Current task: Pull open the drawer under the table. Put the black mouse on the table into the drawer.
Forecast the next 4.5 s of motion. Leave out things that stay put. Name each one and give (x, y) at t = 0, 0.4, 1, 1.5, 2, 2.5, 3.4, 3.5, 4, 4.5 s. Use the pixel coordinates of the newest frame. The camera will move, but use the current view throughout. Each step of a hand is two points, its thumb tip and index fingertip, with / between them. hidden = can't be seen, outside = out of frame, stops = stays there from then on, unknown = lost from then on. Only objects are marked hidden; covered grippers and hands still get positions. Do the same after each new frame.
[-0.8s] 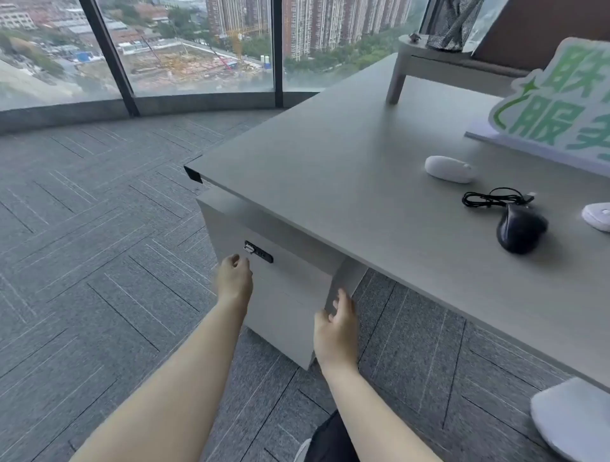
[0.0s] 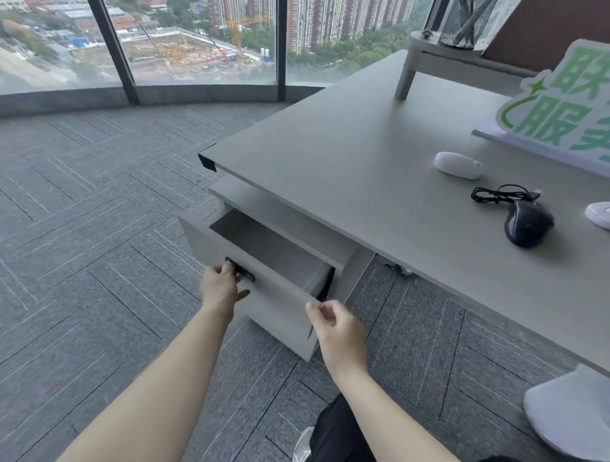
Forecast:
grey cabinet drawer: (262, 262) (226, 303) (201, 338) (205, 324) stops
black wired mouse: (527, 224) (527, 224) (527, 224) (527, 224) (537, 219) (551, 153) (199, 257) (194, 271) (214, 297) (230, 302)
black wired mouse: hidden hidden hidden outside outside outside (263, 252) (261, 263) (267, 278) (277, 291)
left hand: (227, 264)/(233, 270) (154, 332)/(157, 332) (73, 399)/(69, 393) (452, 244)/(440, 225) (564, 237)/(543, 208) (581, 170)/(555, 131) (210, 262)/(189, 251) (206, 273)/(182, 265) (239, 299)/(206, 292) (281, 182)/(280, 168)
right hand: (310, 303)/(312, 314) (231, 413)/(261, 412) outside (570, 282)/(565, 264) outside outside (261, 260)/(263, 232) (259, 270)/(261, 246) (270, 305)/(262, 272) (366, 198)/(351, 183)

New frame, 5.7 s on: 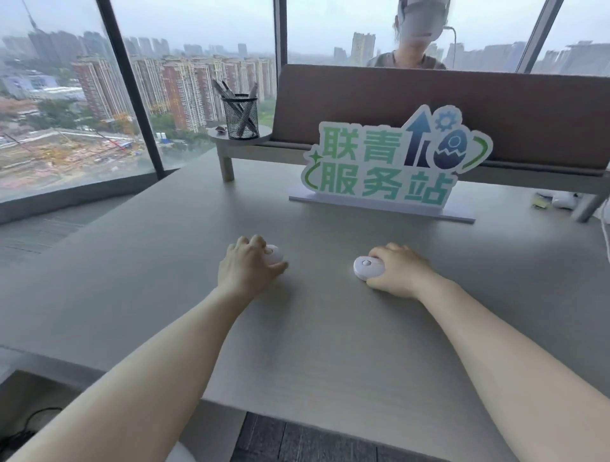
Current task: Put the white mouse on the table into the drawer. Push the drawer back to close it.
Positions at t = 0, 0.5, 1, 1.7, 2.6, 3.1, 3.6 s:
grey cabinet drawer: (43, 414) (43, 414) (43, 414) (43, 414) outside outside (66, 410)
white wireless mouse: (268, 255) outside outside outside outside outside hidden
white wireless mouse: (371, 268) (62, 419) outside outside outside outside hidden
left hand: (286, 260)/(266, 250) outside outside outside outside outside (56, 445)/(44, 407)
right hand: (371, 277)/(369, 259) (37, 454)/(54, 392) outside outside outside outside (124, 441)/(180, 390)

